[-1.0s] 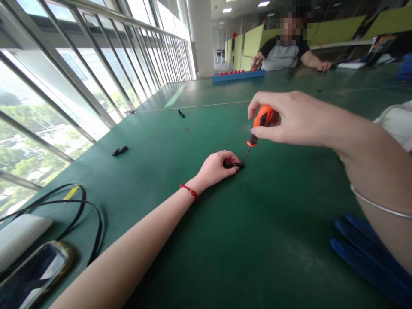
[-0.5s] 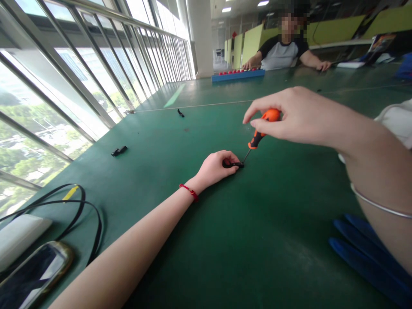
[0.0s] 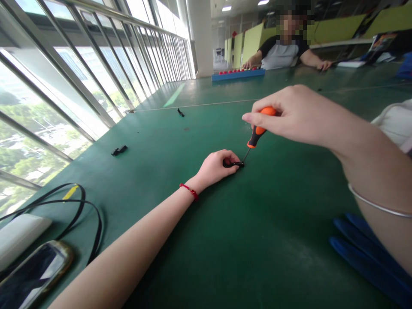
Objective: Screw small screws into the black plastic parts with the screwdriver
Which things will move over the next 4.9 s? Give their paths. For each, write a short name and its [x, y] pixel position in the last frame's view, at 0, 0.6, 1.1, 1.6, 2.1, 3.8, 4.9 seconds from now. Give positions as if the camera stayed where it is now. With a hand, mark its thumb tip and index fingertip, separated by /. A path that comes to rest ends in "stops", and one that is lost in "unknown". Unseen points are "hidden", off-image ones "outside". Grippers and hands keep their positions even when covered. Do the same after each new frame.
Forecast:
orange and black screwdriver: [257, 134] [253, 134] [258, 127] [253, 128] [251, 130] [255, 132] [354, 170]
small black plastic part: [234, 164] [233, 164] [227, 158] [232, 163] stops
left hand: [237, 168]/[239, 165] [235, 168]/[240, 160] [232, 161]/[237, 151] [235, 165]/[237, 163] stops
right hand: [247, 122]/[258, 130] [249, 133]/[253, 130] [251, 116]/[259, 121] [248, 116]/[255, 122] [243, 117]/[256, 126] [246, 118]/[253, 124] [362, 162]/[359, 166]

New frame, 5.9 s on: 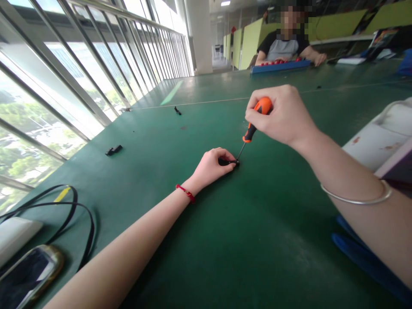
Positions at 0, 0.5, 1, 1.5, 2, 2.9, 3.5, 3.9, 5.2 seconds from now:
right hand: [250, 116]/[252, 121] [247, 117]/[251, 122] [247, 116]/[251, 121] [247, 115]/[253, 121] [245, 110]/[254, 121] [246, 118]/[249, 123] [245, 114]/[251, 125] [245, 114]/[253, 123] [248, 116]/[253, 123]

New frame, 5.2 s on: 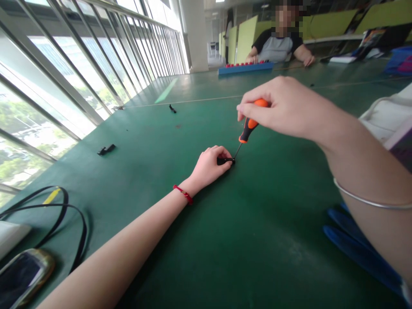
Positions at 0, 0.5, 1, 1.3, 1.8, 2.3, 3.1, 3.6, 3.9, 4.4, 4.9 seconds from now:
orange and black screwdriver: [248, 129] [245, 127] [248, 126] [248, 126] [248, 126] [248, 126] [256, 146] [258, 165] [264, 163] [268, 167] [298, 150]
small black plastic part: [225, 160] [225, 160] [226, 159] [226, 159] [225, 160] [225, 161] [228, 174] [227, 189] [228, 188] [228, 188] [225, 186]
left hand: [229, 162]/[230, 161] [230, 162]/[230, 161] [230, 162]/[230, 160] [230, 162]/[230, 161] [230, 162]/[230, 162] [230, 162]/[230, 161] [235, 177]/[235, 175] [237, 193]/[235, 190] [237, 193]/[234, 190] [236, 192]/[235, 190] [233, 189]/[233, 189]
right hand: [241, 112]/[246, 119] [238, 114]/[245, 119] [243, 116]/[242, 113] [242, 116]/[244, 114] [239, 114]/[249, 119] [242, 121]/[243, 114] [246, 126]/[255, 134] [252, 155]/[256, 148] [259, 147]/[265, 141] [255, 158]/[267, 161] [284, 142]/[272, 159]

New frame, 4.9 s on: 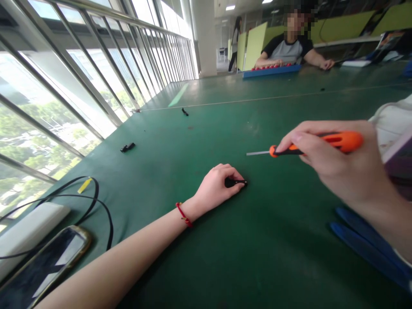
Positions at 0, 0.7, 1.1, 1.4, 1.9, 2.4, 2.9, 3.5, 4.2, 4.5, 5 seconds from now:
orange and black screwdriver: [303, 148] [255, 176] [251, 174] [254, 171] [254, 170] [253, 171] [252, 171] [260, 165] [258, 167] stops
small black plastic part: [235, 182] [232, 178] [232, 179] [233, 179] [231, 181] [234, 180] [238, 180] [231, 180] [183, 147] [167, 170] [121, 176]
left hand: [243, 185]/[243, 185] [241, 182]/[240, 181] [242, 183]/[242, 182] [241, 183]/[241, 181] [236, 185]/[237, 188] [242, 186]/[246, 184] [242, 183]/[243, 178] [237, 183]/[237, 183] [189, 146]/[187, 147] [174, 169]/[172, 170] [128, 177]/[122, 177]
right hand: [290, 140]/[280, 155] [249, 188]/[247, 181] [248, 185]/[246, 181] [251, 183]/[247, 179] [256, 182]/[248, 178] [251, 183]/[247, 181] [251, 183]/[247, 180] [257, 174]/[252, 173] [257, 175]/[252, 175] stops

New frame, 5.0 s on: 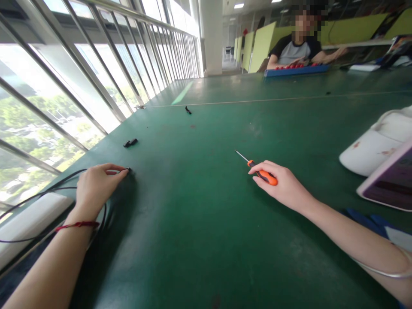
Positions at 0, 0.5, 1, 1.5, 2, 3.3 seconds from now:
orange and black screwdriver: [257, 169] [256, 170] [256, 170] [257, 169] [280, 180] [284, 191]
small black plastic part: [122, 171] [121, 169] [122, 170] [127, 166] [234, 165] [232, 170]
left hand: [129, 172]/[123, 172] [127, 171]/[121, 172] [128, 172]/[122, 172] [138, 167]/[132, 166] [239, 169]/[241, 166] [237, 172]/[242, 171]
right hand: [255, 179]/[250, 177] [255, 180]/[250, 178] [255, 180]/[250, 178] [254, 180]/[250, 174] [270, 184]/[271, 179] [273, 190]/[274, 190]

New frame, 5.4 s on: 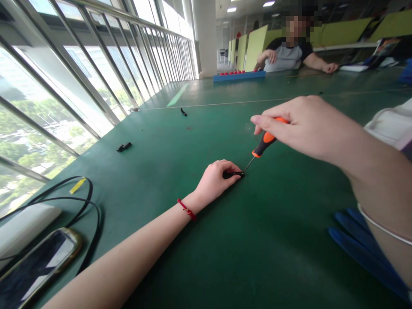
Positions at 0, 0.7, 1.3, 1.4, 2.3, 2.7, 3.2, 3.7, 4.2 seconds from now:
right hand: [254, 122]/[268, 134] [256, 129]/[260, 131] [254, 127]/[264, 138] [257, 133]/[258, 132] [257, 126]/[262, 136] [256, 132]/[258, 132] [257, 126]/[266, 138] [259, 134]/[261, 132] [252, 134]/[258, 136]

